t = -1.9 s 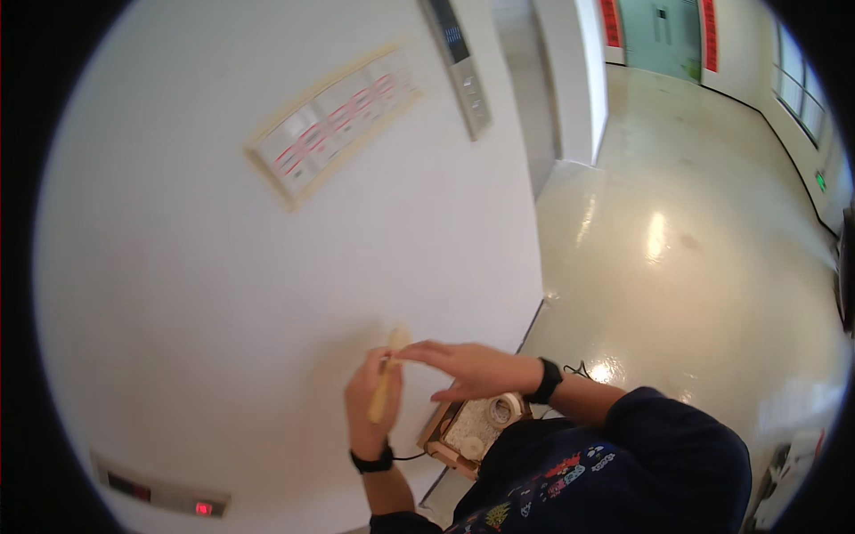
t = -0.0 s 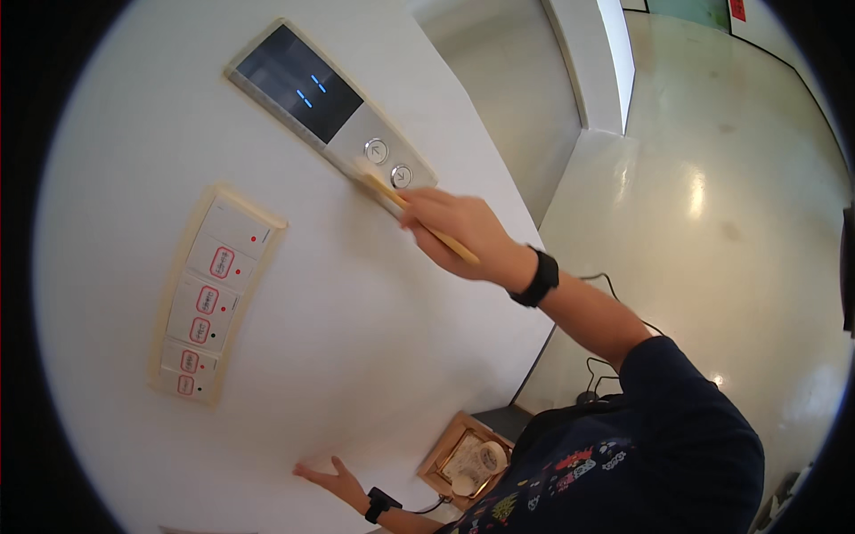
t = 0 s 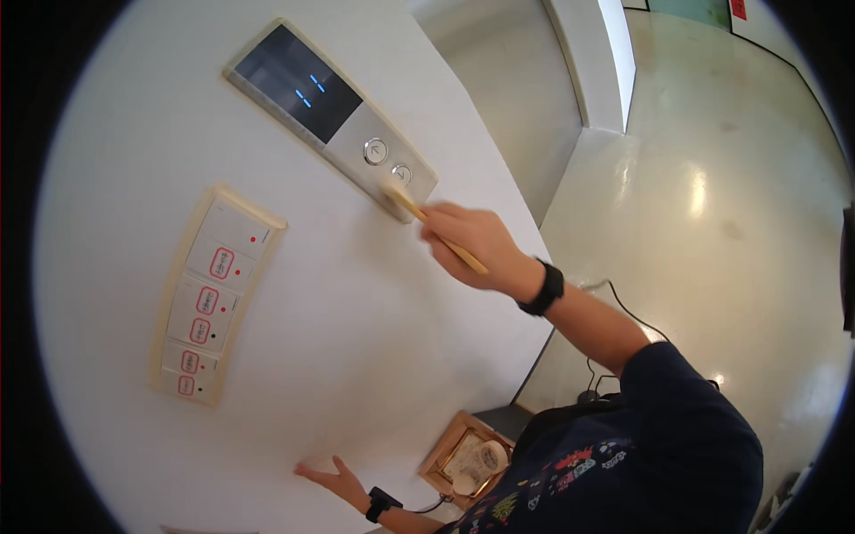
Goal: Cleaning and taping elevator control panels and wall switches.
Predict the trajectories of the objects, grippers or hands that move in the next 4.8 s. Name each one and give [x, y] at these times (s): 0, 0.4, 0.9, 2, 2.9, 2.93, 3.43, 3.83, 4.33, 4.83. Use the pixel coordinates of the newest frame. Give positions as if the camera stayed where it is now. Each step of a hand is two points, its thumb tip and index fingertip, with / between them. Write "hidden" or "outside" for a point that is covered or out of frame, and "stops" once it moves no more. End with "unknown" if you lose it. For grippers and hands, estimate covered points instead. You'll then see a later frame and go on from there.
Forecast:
wooden paint brush: [430, 224] [520, 201] [476, 240] [497, 185] [479, 107] [479, 115] [499, 315] [445, 401] [437, 447] [470, 431]
left hand: [331, 454]/[295, 462] [333, 453]/[293, 461] [332, 459]/[292, 466] [333, 458]/[291, 469] [333, 454]/[291, 468] [333, 455]/[290, 469] [339, 474]/[305, 482] [395, 510]/[386, 511] [431, 521]/[429, 519] outside
right hand: [441, 239]/[432, 232] [529, 213]/[520, 210] [488, 241]/[480, 241] [496, 196]/[487, 197] [458, 125]/[454, 133] [454, 135]/[453, 142] [501, 315]/[506, 319] [458, 382]/[463, 390] [463, 420]/[466, 421] [488, 403]/[492, 403]

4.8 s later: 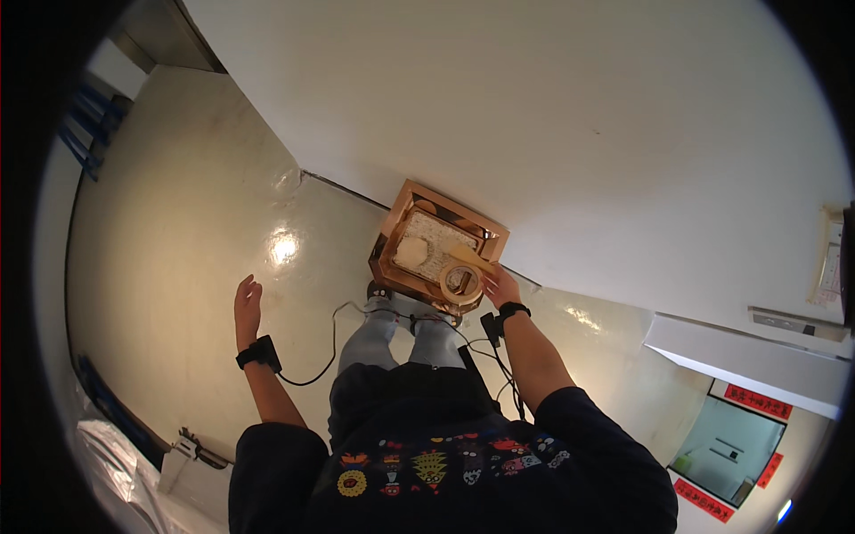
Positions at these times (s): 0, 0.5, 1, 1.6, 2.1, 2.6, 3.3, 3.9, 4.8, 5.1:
ball of crumpled masking tape: [413, 251] [413, 251] [405, 246] [399, 243] [490, 231] [720, 429] [724, 416] [746, 388] [753, 380] [749, 359]
left hand: [258, 281]/[252, 271] [382, 253]/[378, 234] [405, 260]/[419, 230] [400, 258]/[406, 227] [487, 253]/[500, 188] [682, 440]/[760, 382] unknown
right hand: [494, 259]/[489, 259] [511, 282]/[512, 282] [469, 426]/[468, 427] [472, 451]/[471, 456] [612, 344]/[625, 319] [701, 437]/[745, 390] [730, 430]/[732, 406] [751, 399]/[752, 370] [759, 391]/[761, 362] [759, 361]/[757, 327]

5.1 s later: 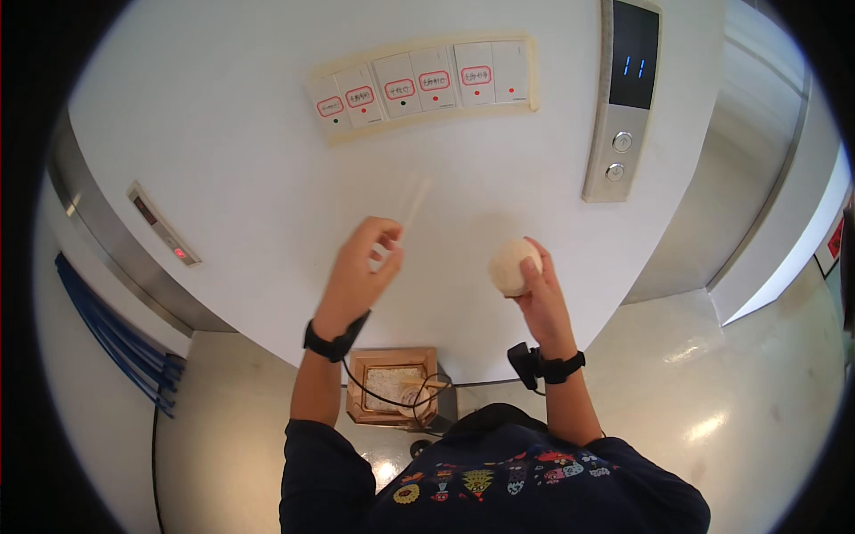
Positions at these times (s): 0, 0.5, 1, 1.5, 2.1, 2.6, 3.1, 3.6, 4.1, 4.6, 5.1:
ball of crumpled masking tape: [516, 266] [499, 281] [497, 293] [486, 308] [488, 329] [484, 343] [402, 348] [314, 347] [291, 352] [284, 363] [304, 357]
short masking tape strip: [414, 208] [500, 243] [503, 260] [485, 263] [487, 294] hidden hidden hidden hidden hidden hidden
left hand: [399, 249]/[399, 231] [469, 280]/[479, 254] [468, 298]/[484, 275] [472, 320]/[480, 287] [479, 363]/[485, 307] [485, 383]/[493, 323] [421, 365]/[402, 320] [296, 343]/[302, 319] [267, 347]/[279, 331] [269, 353]/[280, 344] [295, 343]/[301, 336]
right hand: [531, 253]/[523, 238] [510, 284]/[510, 258] [507, 294]/[506, 266] [503, 303]/[489, 282] [492, 339]/[491, 296] [470, 356]/[476, 307] [506, 277]/[498, 237] [579, 102]/[558, 104] [564, 40]/[562, 48] [563, 81]/[565, 80] [550, 106]/[561, 107]

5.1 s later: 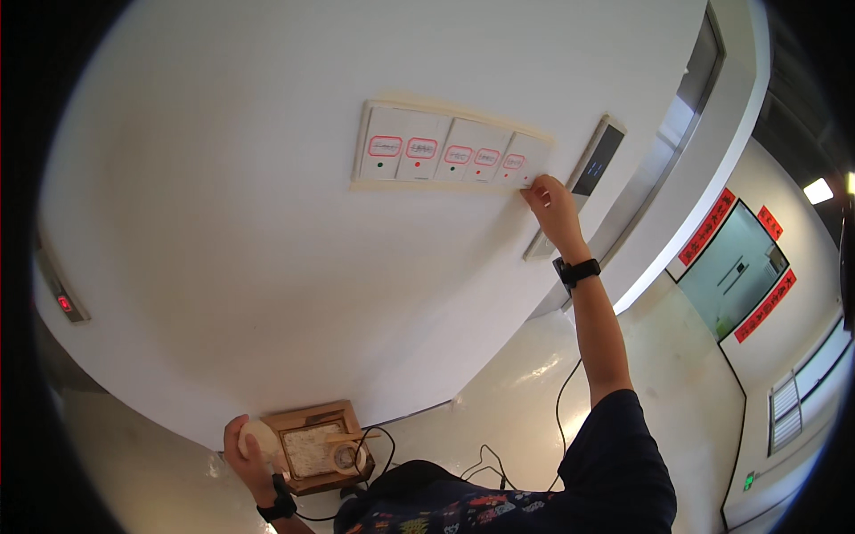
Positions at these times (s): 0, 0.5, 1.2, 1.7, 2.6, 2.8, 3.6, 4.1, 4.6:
ball of crumpled masking tape: [258, 443] [265, 439] [266, 432] [268, 429] [276, 424] [274, 430] [278, 423] [374, 362] [348, 386]
short masking tape strip: [544, 163] [544, 163] [544, 163] [546, 164] [543, 163] [547, 166] [623, 200] [422, 301] [315, 374]
left hand: [244, 429]/[244, 418] [257, 426]/[252, 415] [261, 420]/[253, 408] [262, 415]/[255, 404] [271, 409]/[263, 400] [267, 416]/[260, 405] [270, 407]/[267, 396] [348, 348]/[376, 327] [304, 366]/[328, 347]
right hand: [525, 187]/[533, 189] [527, 194]/[530, 190] [530, 193]/[532, 191] [533, 192]/[534, 189] [526, 192]/[527, 190] [538, 191]/[535, 190] [642, 232]/[638, 229] [464, 317]/[464, 310] [373, 386]/[361, 379]

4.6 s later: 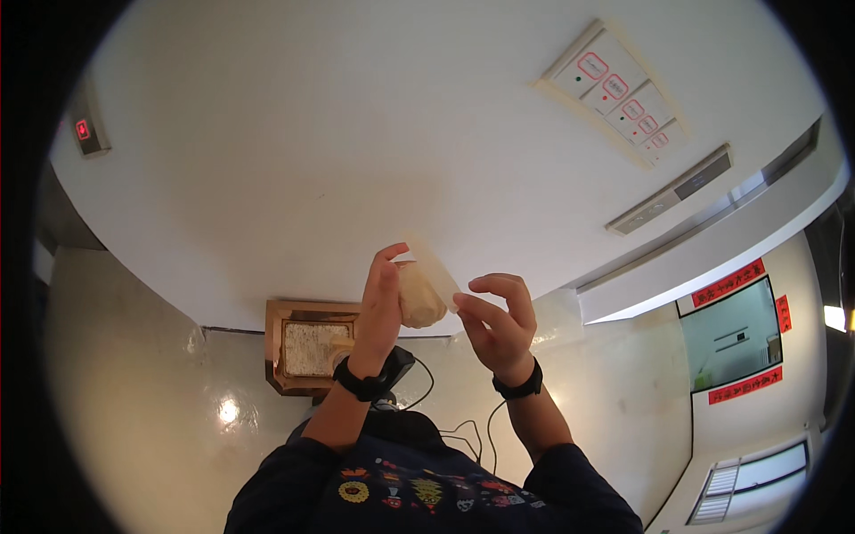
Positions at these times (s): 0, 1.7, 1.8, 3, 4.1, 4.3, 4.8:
ball of crumpled masking tape: [419, 295] [395, 309] [395, 309] [394, 349] [363, 305] [366, 306] [350, 306]
short masking tape strip: [433, 271] [394, 268] [394, 268] hidden hidden hidden hidden
left hand: [380, 258]/[405, 245] [374, 326]/[375, 251] [374, 327]/[375, 252] [402, 371]/[400, 310] [350, 300]/[365, 280] [371, 312]/[373, 267] [314, 303]/[334, 271]
right hand: [459, 304]/[460, 292] [389, 337]/[400, 288] [389, 338]/[399, 289] [386, 390]/[423, 302] [352, 334]/[389, 263] [363, 327]/[391, 259] [354, 327]/[392, 256]

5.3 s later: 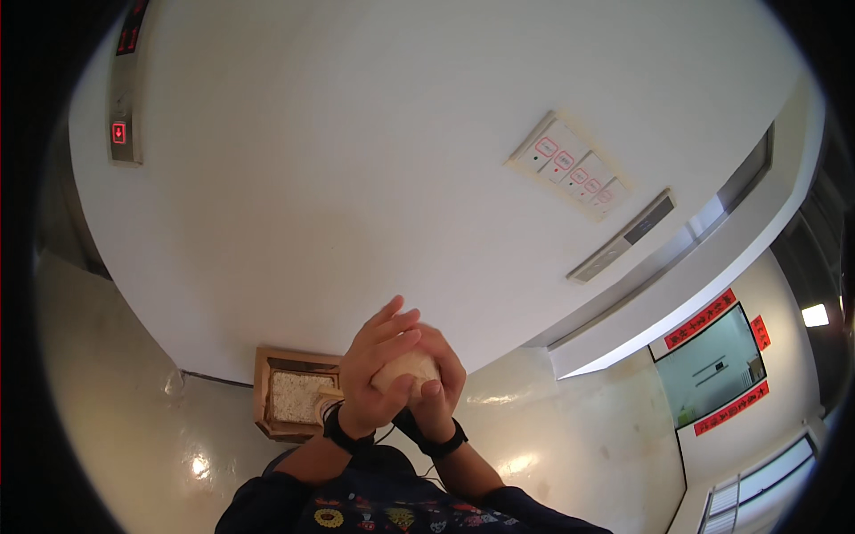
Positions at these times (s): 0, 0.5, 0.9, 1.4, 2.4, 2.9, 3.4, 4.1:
ball of crumpled masking tape: [406, 374] [403, 373] [384, 337] [315, 317] [303, 321] [296, 318] [304, 318] [291, 315]
left hand: [413, 373]/[418, 331] [405, 352]/[413, 331] [385, 318]/[393, 304] [303, 288]/[315, 287] [295, 293]/[304, 288] [287, 289]/[298, 286] [296, 289]/[306, 288] [278, 286]/[290, 285]
right hand: [425, 371]/[408, 339] [413, 346]/[408, 351] [430, 292]/[414, 261] [520, 189]/[510, 187] [519, 161]/[518, 158] [512, 162]/[521, 154] [515, 163]/[515, 159] [516, 196]/[509, 185]

